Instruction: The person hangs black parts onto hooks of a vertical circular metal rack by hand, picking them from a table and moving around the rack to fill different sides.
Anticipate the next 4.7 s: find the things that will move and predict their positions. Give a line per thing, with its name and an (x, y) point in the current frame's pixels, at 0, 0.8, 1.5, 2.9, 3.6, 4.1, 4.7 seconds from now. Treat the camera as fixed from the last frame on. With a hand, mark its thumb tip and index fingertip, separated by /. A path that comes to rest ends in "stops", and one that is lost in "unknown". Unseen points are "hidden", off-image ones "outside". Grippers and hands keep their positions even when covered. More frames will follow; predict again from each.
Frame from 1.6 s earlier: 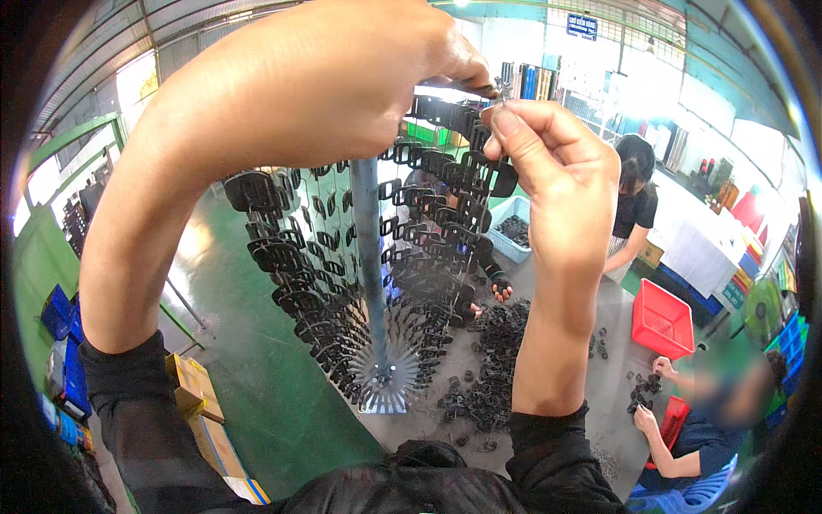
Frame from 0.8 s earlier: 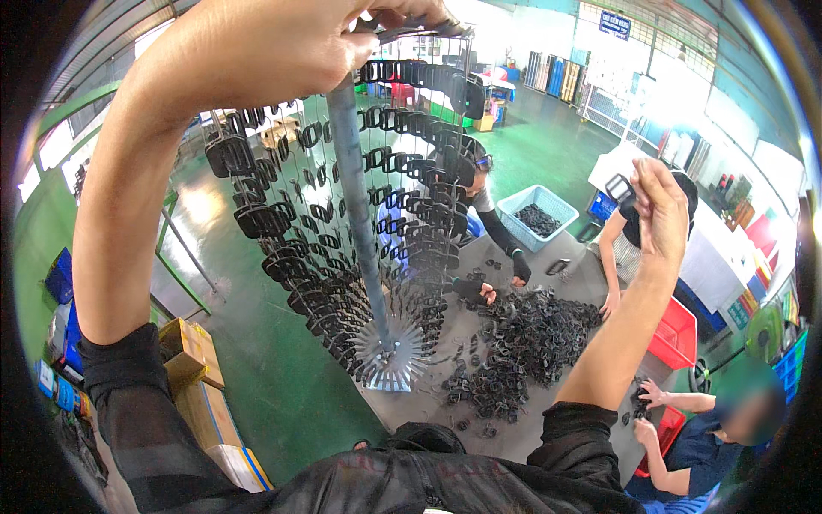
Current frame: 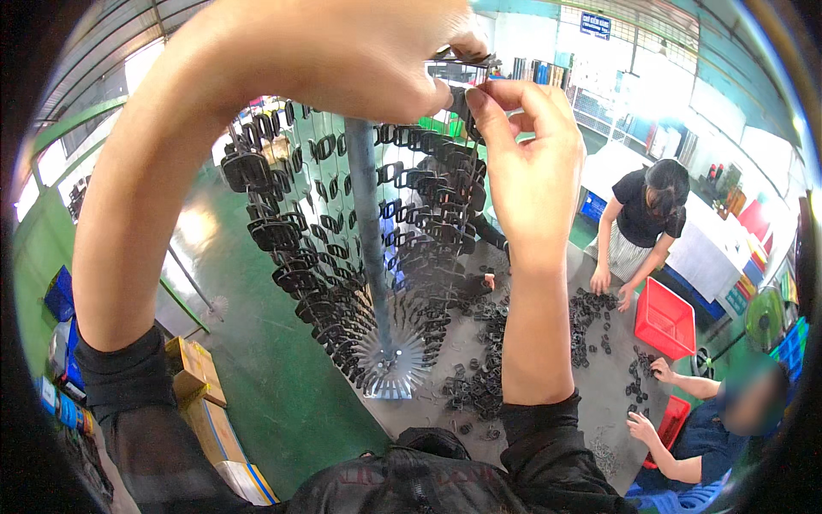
circular metal rack: (369, 238) (372, 241) (400, 235) (411, 232) (403, 235) (404, 233) (394, 244)
string of black buckles: hidden hidden hidden hidden (489, 235) (555, 262) hidden
left hand: (415, 66)/(455, 46) (404, 67)/(452, 68) (457, 83)/(493, 49) (458, 77)/(508, 58) (451, 62)/(479, 84) (453, 65)/(491, 73) (498, 96)/(456, 84)
right hand: (481, 100)/(491, 92) (488, 103)/(482, 103) (604, 198)/(617, 191) (623, 191)/(627, 193) (518, 94)/(506, 94) (629, 165)/(618, 157) (510, 102)/(522, 88)

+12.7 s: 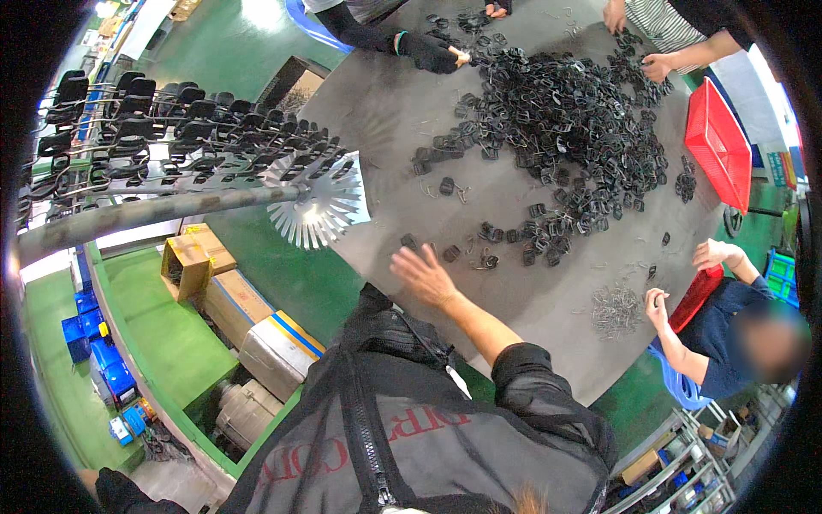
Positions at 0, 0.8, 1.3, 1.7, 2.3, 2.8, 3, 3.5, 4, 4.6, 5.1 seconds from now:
right hand: (410, 280)/(394, 263) (478, 96)/(486, 41) unknown

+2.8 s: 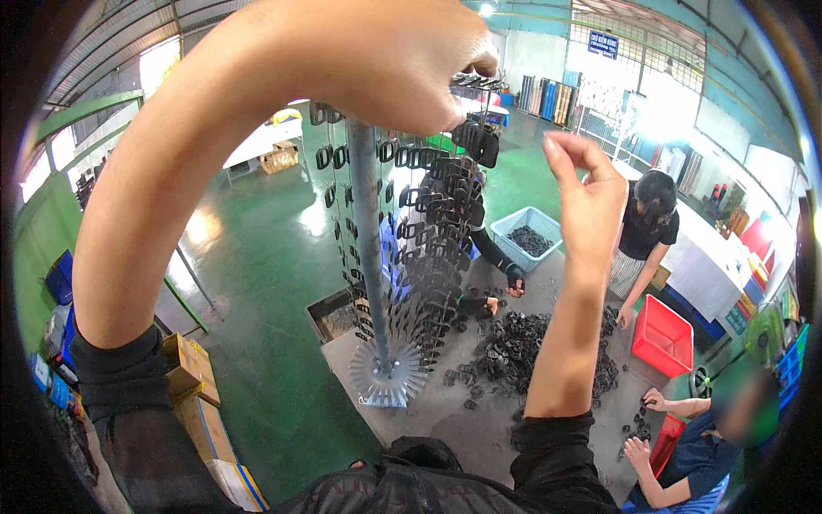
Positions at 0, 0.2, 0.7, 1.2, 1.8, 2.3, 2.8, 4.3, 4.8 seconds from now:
string of black buckles: hidden (467, 250) (495, 268) hidden hidden hidden hidden hidden hidden
string of black buckles: hidden hidden hidden hidden (462, 259) (542, 273) hidden hidden hidden
string of black buckles: hidden hidden hidden hidden hidden hidden hidden (453, 244) (486, 275)
left hand: (456, 99)/(449, 96) (448, 94)/(429, 103) (423, 88)/(441, 101) (424, 105)/(416, 114) (438, 103)/(427, 120) (403, 89)/(449, 82) (459, 104)/(445, 97) (444, 105)/(464, 79) unknown
right hand: (545, 147)/(550, 140) (505, 117)/(516, 112) (575, 139)/(567, 125) (548, 156)/(552, 148) (503, 101)/(496, 95) (597, 169)/(599, 166) (487, 110)/(495, 99) (475, 99)/(481, 101) (556, 111)/(551, 111)

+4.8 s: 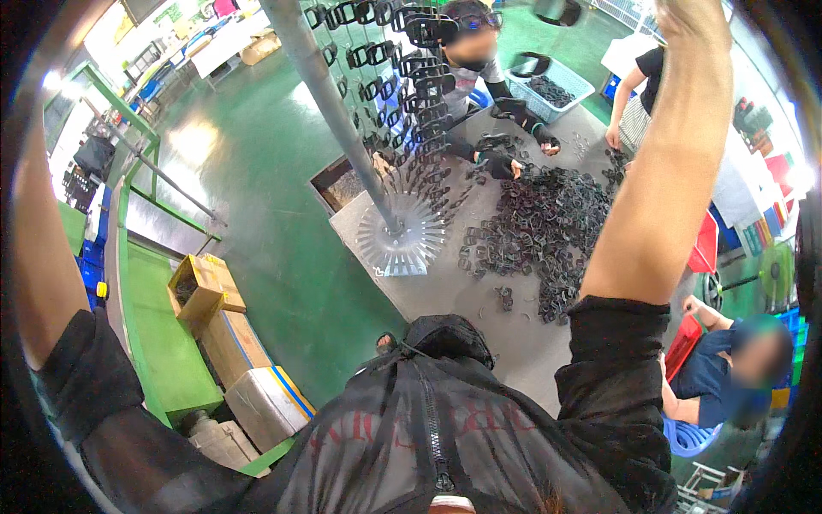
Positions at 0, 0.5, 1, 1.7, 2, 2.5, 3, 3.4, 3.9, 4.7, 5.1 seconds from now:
circular metal rack: (291, 56) (293, 65) (246, 59) (287, 43) (253, 38) (288, 26) (280, 31) (298, 38) (292, 38) (275, 40) (272, 53)
string of black buckles: hidden hidden (438, 44) (535, 74) hidden hidden hidden hidden hidden hidden hidden
string of black buckles: hidden hidden hidden hidden hidden (458, 30) (590, 99) hidden hidden hidden hidden
string of black buckles: hidden hidden hidden hidden hidden hidden hidden (464, 39) (482, 61) hidden hidden
string of black buckles: hidden hidden hidden hidden hidden hidden hidden hidden hidden (452, 43) (556, 78)
right hand: outside outside outside outside (639, 3)/(643, 3) outside outside outside outside outside outside

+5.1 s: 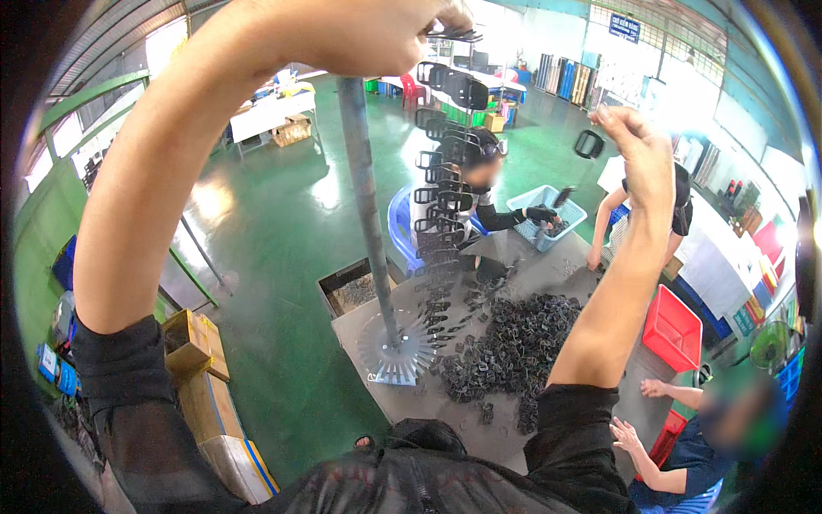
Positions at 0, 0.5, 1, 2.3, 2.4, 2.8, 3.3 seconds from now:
circular metal rack: (367, 216) (390, 215) (386, 221) (380, 222) (377, 222) stops
string of black buckles: hidden hidden hidden (476, 219) (506, 224) hidden hidden
left hand: (402, 48)/(451, 37) (463, 59)/(486, 71) (456, 55)/(499, 63) (443, 53)/(469, 62) (437, 50)/(475, 54) (450, 52)/(471, 22) (447, 46)/(470, 47)
right hand: (592, 115)/(588, 114) (495, 79)/(505, 82) (521, 72)/(511, 72) (515, 73)/(516, 66) (557, 93)/(558, 86) (578, 118)/(587, 107) (509, 63)/(514, 60)

